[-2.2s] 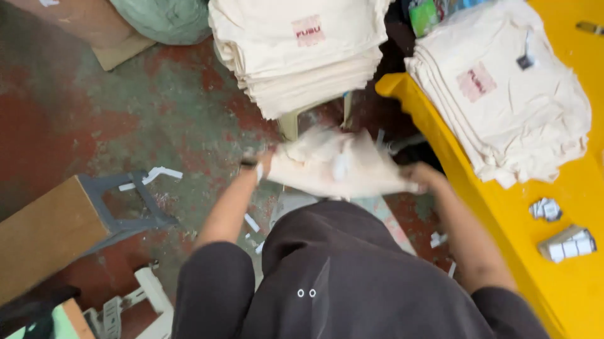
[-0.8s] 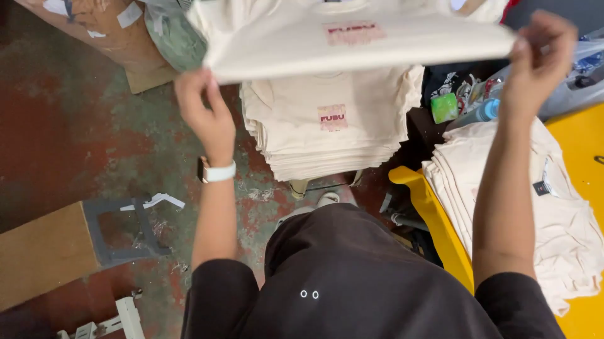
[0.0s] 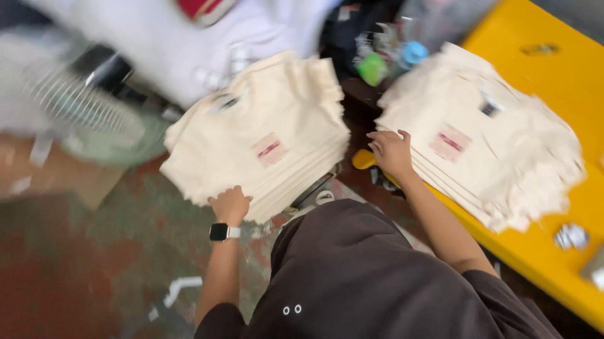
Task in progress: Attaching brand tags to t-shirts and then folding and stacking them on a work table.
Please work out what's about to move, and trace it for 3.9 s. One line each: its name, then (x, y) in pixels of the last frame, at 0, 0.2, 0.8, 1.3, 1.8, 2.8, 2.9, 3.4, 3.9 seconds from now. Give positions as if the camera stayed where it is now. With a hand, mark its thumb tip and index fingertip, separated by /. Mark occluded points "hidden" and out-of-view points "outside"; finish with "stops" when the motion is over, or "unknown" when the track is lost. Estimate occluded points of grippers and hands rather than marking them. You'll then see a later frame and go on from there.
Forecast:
long black and white hang tag: outside outside outside outside outside outside outside outside (593, 204)
small barcode tag: hidden hidden hidden (583, 236) (595, 238) (574, 233) (575, 235) outside outside
left hand: (251, 196)/(240, 193) (341, 164)/(342, 148) (501, 231)/(502, 220) (560, 238)/(555, 229) (593, 235)/(574, 230) (573, 234)/(567, 232) (576, 238)/(573, 234) outside outside
right hand: (371, 144)/(368, 136) (470, 185)/(473, 176) (578, 233)/outside (570, 238)/(596, 246) (583, 242)/outside outside outside outside outside

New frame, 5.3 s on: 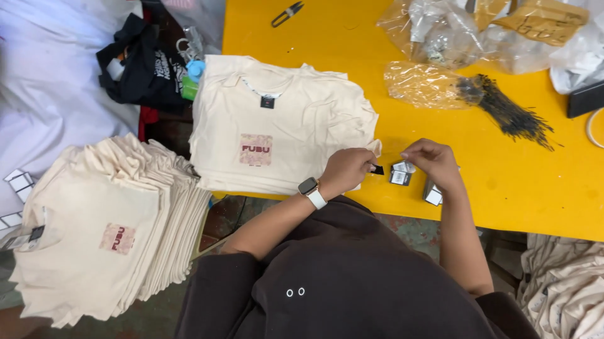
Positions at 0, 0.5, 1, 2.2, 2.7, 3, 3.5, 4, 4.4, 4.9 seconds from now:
long black and white hang tag: (374, 169) (318, 162) (273, 159) (255, 154) (218, 128) (218, 123) (258, 151) (258, 151) (258, 151) (265, 129)
small barcode tag: hidden (321, 155) (271, 151) (248, 135) (254, 134) (258, 134) (263, 133) (263, 133) (263, 133) hidden
thin black tag string: (396, 160) (388, 115) (279, 147) (245, 128) (248, 133) (255, 131) (275, 101) (270, 104) (270, 112) (276, 115)
left hand: (371, 164)/(375, 165) (320, 147)/(320, 134) (269, 141)/(269, 136) (251, 133)/(247, 123) (241, 135)/(242, 136) (241, 130)/(245, 133) (257, 116)/(258, 107) (260, 102)/(260, 105) (262, 104)/(262, 105) (283, 148)/(284, 150)
right hand: (401, 154)/(402, 151) (390, 121)/(390, 116) (280, 148)/(278, 147) (247, 128)/(245, 129) (251, 136)/(248, 129) (259, 132)/(255, 127) (280, 103)/(278, 98) (272, 107)/(271, 96) (272, 108)/(267, 88) (271, 111)/(274, 102)

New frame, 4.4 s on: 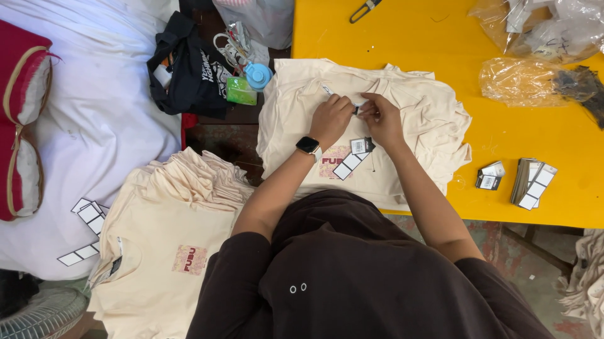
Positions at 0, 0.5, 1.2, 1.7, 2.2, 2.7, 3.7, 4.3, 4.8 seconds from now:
cream FUBU t-shirt: (357, 136) (357, 136) (357, 136) (357, 136) (357, 136) (357, 136) (352, 140) (362, 133) (378, 149)
long black and white hang tag: (349, 163) (359, 140) (350, 134) (340, 143) (338, 141) (337, 141) (346, 158) stops
small barcode tag: (360, 146) hidden hidden (333, 129) (330, 124) (333, 131) (340, 148) stops
thin black tag string: (363, 121) (367, 124) (354, 114) (344, 108) (342, 109) (342, 111) (337, 120) hidden hidden
left hand: (351, 111)/(351, 113) (376, 159)/(377, 162) (369, 150)/(371, 153) (340, 113)/(340, 110) (337, 110)/(338, 110) (337, 113)/(339, 115) (270, 138)/(270, 138) (268, 174)/(269, 173) (268, 178)/(259, 173)
right hand: (364, 116)/(361, 96) (360, 119)/(366, 110) (347, 110)/(349, 100) (344, 97)/(342, 90) (341, 102)/(342, 104) (341, 109)/(340, 112) (431, 154)/(444, 152) (425, 166)/(434, 174) (508, 140)/(528, 144)

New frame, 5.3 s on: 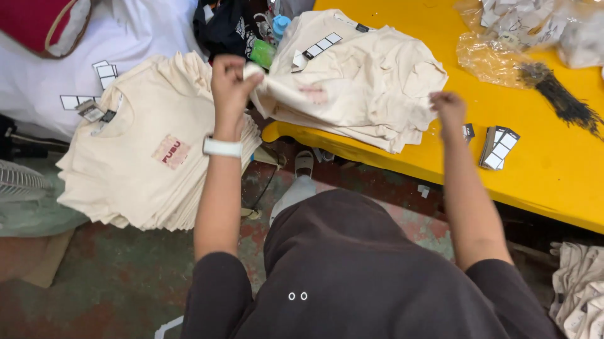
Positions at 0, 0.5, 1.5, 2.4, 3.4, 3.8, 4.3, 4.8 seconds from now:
cream FUBU t-shirt: (335, 85) (323, 99) (330, 83) (306, 222) (290, 211) (284, 194) (288, 216) (244, 165)
left hand: (261, 74)/(242, 61) (241, 123)/(219, 114) (166, 74)/(142, 61) (186, 231)/(172, 227) (131, 210)/(105, 201) (147, 206)/(132, 193) (182, 247)/(175, 239) (60, 303)/(64, 291)
right hand: (433, 97)/(432, 92) (383, 90)/(384, 88) (486, 38)/(488, 21) (411, 167)/(412, 158) (420, 111)/(420, 100) (410, 108)/(411, 96) (386, 148)/(380, 141) (425, 84)/(430, 75)

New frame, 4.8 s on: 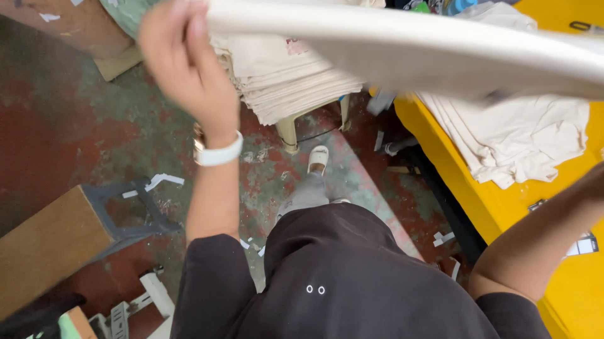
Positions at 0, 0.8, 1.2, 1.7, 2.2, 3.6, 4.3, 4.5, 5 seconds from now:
cream FUBU t-shirt: (425, 52) (334, 92) outside (295, 13) (300, 33) (297, 11) (303, 11) stops
long black and white hang tag: hidden (317, 74) (304, 53) outside stops
left hand: (225, 38)/(233, 32) (190, 99)/(199, 95) outside (236, 74)/(238, 69) (279, 7)/outside outside (243, 9)/outside outside (456, 110)/(465, 113)
right hand: (586, 126)/(601, 120) (472, 80)/(458, 67) outside (383, 23)/(379, 13) (340, 12)/(323, 0) outside (359, 12)/outside (432, 23)/(439, 7) (530, 204)/(551, 201)

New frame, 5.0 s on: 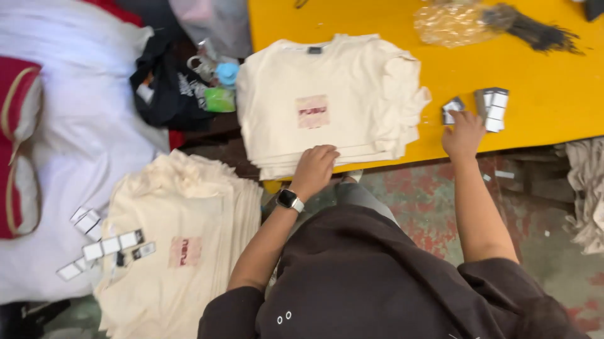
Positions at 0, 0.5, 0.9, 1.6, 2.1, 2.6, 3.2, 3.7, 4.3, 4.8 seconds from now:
long black and white hang tag: (495, 110) (495, 110) (495, 110) (507, 94) (446, 95) (460, 83) (505, 66) (417, 97) (387, 77) (298, 104)
small barcode tag: (453, 109) (458, 104) (447, 110) (480, 92) (459, 76) (476, 71) (451, 78) (427, 84) hidden hidden
thin black tag string: hidden hidden hidden hidden (551, 36) (581, 10) (520, 54) (482, 48) (394, 67) (342, 102)
left hand: (331, 163)/(338, 156) (411, 133)/(412, 133) (451, 112)/(441, 111) (481, 91)/(473, 90) (459, 74)/(456, 62) (477, 71)/(474, 70) (512, 58)/(515, 62) (423, 78)/(419, 69) (387, 72)/(388, 63) (337, 99)/(339, 102)
right hand: (445, 129)/(452, 113) (448, 119)/(472, 96) (462, 110)/(483, 78) (516, 73)/(520, 70) (548, 34)/(555, 25) (591, 8)/(585, 7) (524, 56)/(528, 48) (485, 43)/(487, 38) (396, 70)/(395, 73) (345, 102)/(338, 98)

